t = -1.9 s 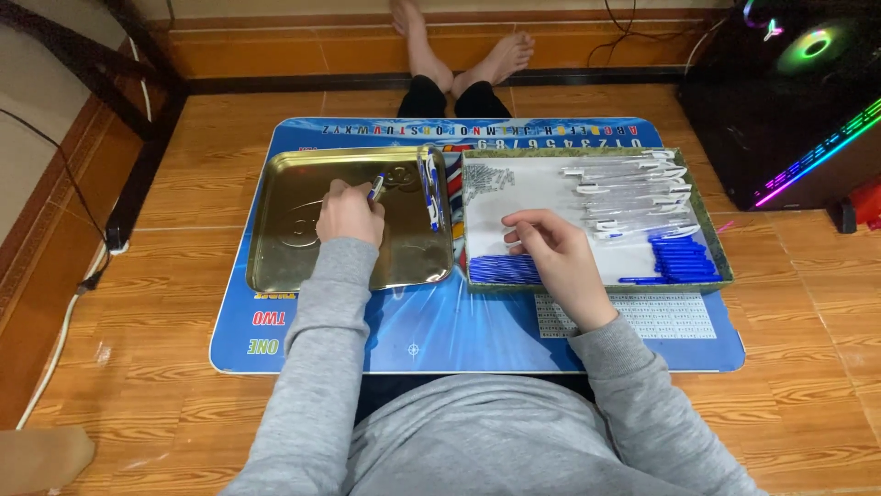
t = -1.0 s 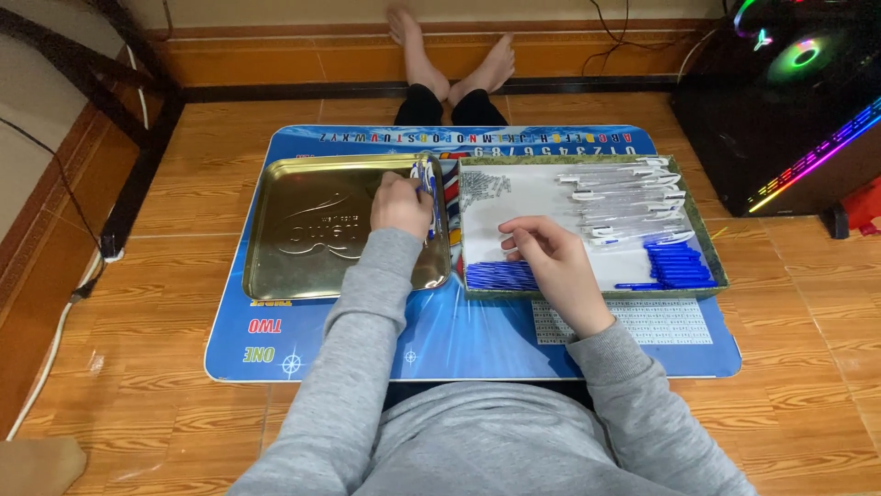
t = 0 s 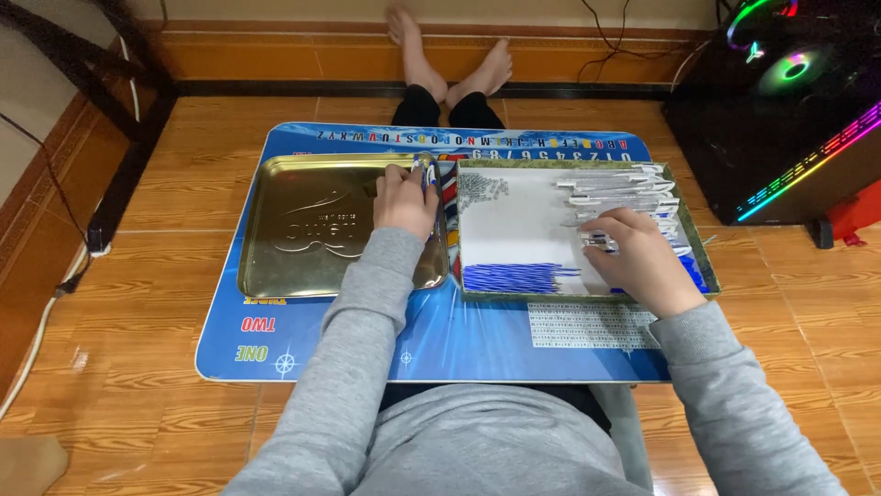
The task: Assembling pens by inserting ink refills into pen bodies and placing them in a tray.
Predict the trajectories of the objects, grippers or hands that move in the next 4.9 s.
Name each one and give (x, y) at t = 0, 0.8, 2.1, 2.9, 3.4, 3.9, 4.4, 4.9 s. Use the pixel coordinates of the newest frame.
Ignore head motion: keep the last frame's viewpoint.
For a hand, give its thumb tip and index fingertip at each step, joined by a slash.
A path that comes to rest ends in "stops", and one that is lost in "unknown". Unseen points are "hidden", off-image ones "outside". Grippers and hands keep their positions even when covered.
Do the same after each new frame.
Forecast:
clear pen body with white clip: (626, 237) (490, 211) (448, 206) (462, 195) (474, 203) (479, 205) (476, 203) (469, 200)
left hand: (429, 187)/(420, 176) (475, 180)/(502, 206) (459, 187)/(472, 187) (468, 195)/(469, 186) (491, 215)/(490, 189) (491, 218)/(491, 193) (488, 213)/(488, 187) (484, 208)/(482, 183)
right hand: (589, 250)/(584, 229) (504, 226)/(498, 216) (482, 190)/(478, 183) (502, 174)/(496, 158) (517, 167)/(513, 156) (507, 176)/(511, 163) (510, 182)/(509, 167) (509, 276)/(507, 267)

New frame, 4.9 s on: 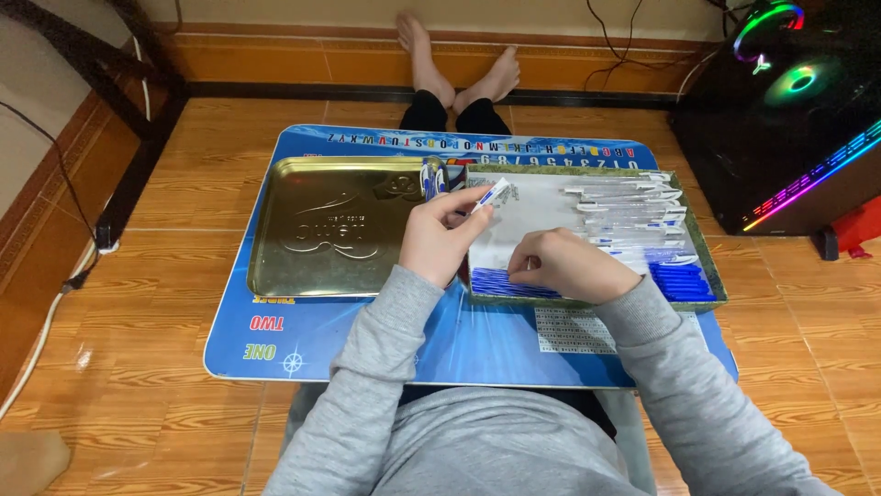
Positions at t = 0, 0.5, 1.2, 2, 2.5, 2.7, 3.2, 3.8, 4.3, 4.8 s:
clear pen body with white clip: (476, 207) (455, 200) (469, 220) stops
thin blue ink refill: (526, 277) (530, 253) (555, 217) (574, 178) (553, 190) (521, 207) hidden hidden hidden hidden
left hand: (491, 214)/(490, 190) (463, 199)/(467, 159) (500, 213)/(501, 207) (509, 219)/(509, 209) (510, 222)/(510, 207) (509, 221)/(509, 207) (504, 221)/(502, 213) stops
right hand: (515, 282)/(513, 274) (527, 261)/(520, 255) (557, 216)/(549, 212) (583, 175)/(580, 160) (562, 188)/(558, 181) (534, 229)/(527, 217) (632, 295)/(637, 293) (662, 292)/(663, 292) (677, 284)/(667, 271) (678, 287)/(670, 278)

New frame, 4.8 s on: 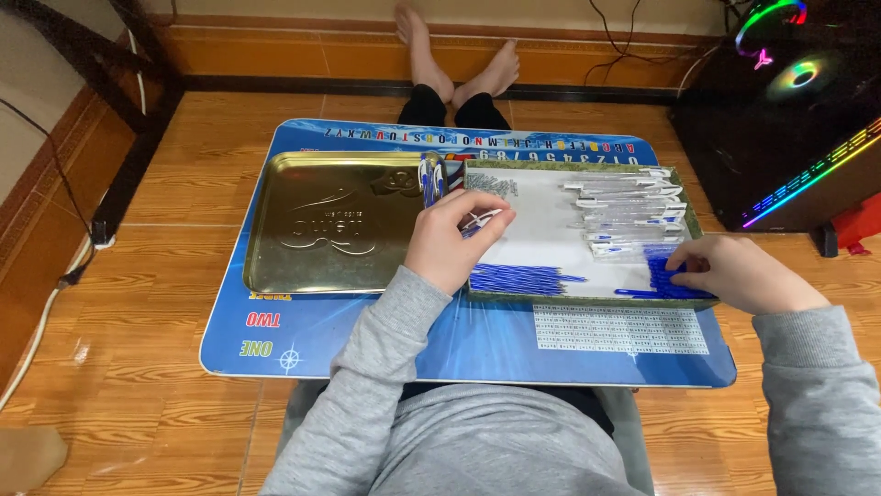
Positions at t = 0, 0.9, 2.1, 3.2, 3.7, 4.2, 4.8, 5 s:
clear pen body with white clip: (474, 220) (504, 234) (512, 231) (425, 192) (408, 186) (363, 200) (408, 195) (420, 189)
blue pen plunger: (684, 273) (574, 200) (553, 217) hidden hidden hidden hidden hidden
left hand: (507, 220)/(505, 212) (546, 235)/(548, 224) (544, 227)/(541, 217) (418, 178)/(429, 154) (423, 169)/(427, 173) (365, 221)/(373, 197) (416, 218)/(412, 210) (430, 211)/(426, 200)
right hand: (681, 283)/(673, 274) (583, 203)/(595, 175) (567, 208)/(574, 210) (581, 211)/(557, 202) (583, 210)/(567, 193) (592, 204)/(570, 192) (594, 206)/(557, 207) (592, 207)/(555, 211)

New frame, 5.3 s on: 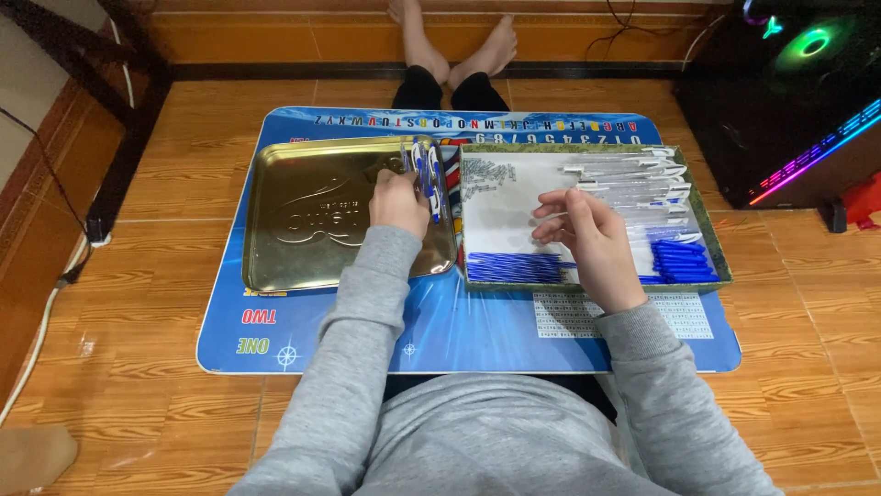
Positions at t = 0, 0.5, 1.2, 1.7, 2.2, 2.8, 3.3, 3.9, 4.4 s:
clear pen body with white clip: hidden hidden (630, 205) (630, 205) (627, 204) (595, 194) (599, 163) (438, 174) (442, 201)
left hand: (418, 195)/(414, 177) (426, 188)/(418, 172) (200, 9)/(229, 4) (204, 31)/(224, 15) (161, 49)/(184, 12) (526, 448)/(645, 418) outside/(614, 447) (436, 207)/(431, 172) (437, 208)/(429, 194)
right hand: (578, 191)/(542, 196) (574, 194)/(545, 200) (578, 225)/(587, 201) (595, 223)/(592, 204) (593, 216)/(590, 209) (558, 202)/(554, 181) (569, 201)/(571, 179) (494, 181)/(490, 166) (474, 195)/(478, 189)

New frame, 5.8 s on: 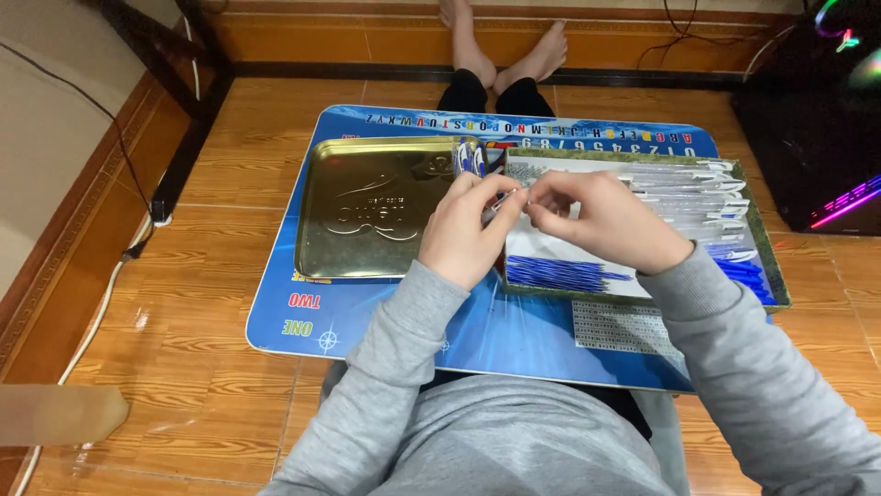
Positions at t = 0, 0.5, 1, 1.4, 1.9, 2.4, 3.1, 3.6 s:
clear pen body with white clip: (493, 204) (475, 223) (497, 224) (489, 220) (488, 221) (487, 229) (482, 224) (496, 226)
thin blue ink refill: hidden hidden hidden hidden (548, 262) (573, 223) (598, 205) (595, 184)
left hand: (521, 198)/(521, 192) (518, 226)/(524, 215) (524, 219)/(532, 202) (517, 213)/(525, 198) (511, 216)/(519, 200) (517, 231)/(514, 225) (518, 223)/(517, 211) (527, 222)/(533, 211)
right hand: (537, 212)/(526, 209) (542, 231)/(543, 232) (548, 210)/(551, 226) (546, 282)/(556, 279) (551, 281)/(556, 277) (571, 230)/(565, 227) (581, 219)/(578, 212) (597, 188)/(600, 171)

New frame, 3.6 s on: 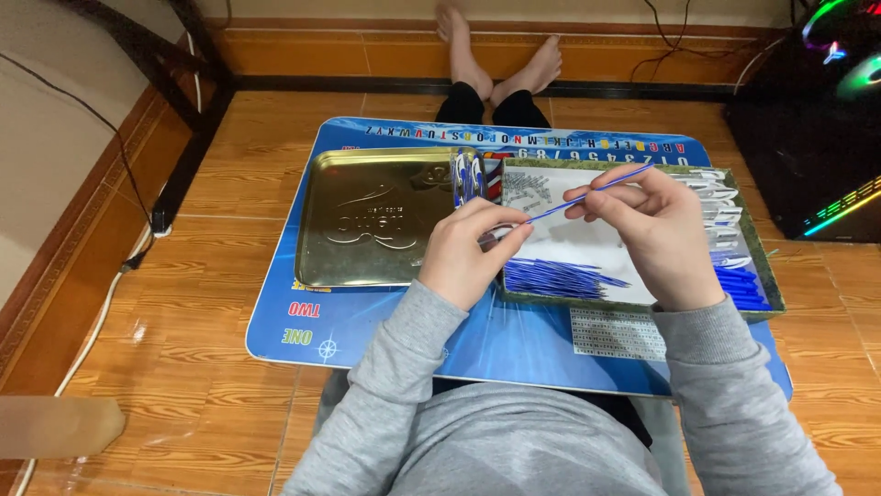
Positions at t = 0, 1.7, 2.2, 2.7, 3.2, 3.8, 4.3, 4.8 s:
clear pen body with white clip: (493, 236) (482, 214) (484, 222) (480, 223) (479, 229) (482, 234) (520, 252) (520, 254)
blue pen plunger: hidden (670, 306) (670, 306) (670, 306) (670, 306) (661, 292) (593, 231) (586, 232)
left hand: (523, 232)/(529, 220) (512, 208)/(511, 199) (516, 215)/(515, 207) (514, 215)/(512, 207) (510, 221)/(510, 213) (514, 228)/(510, 217) (559, 250)/(565, 243) (560, 255)/(564, 251)

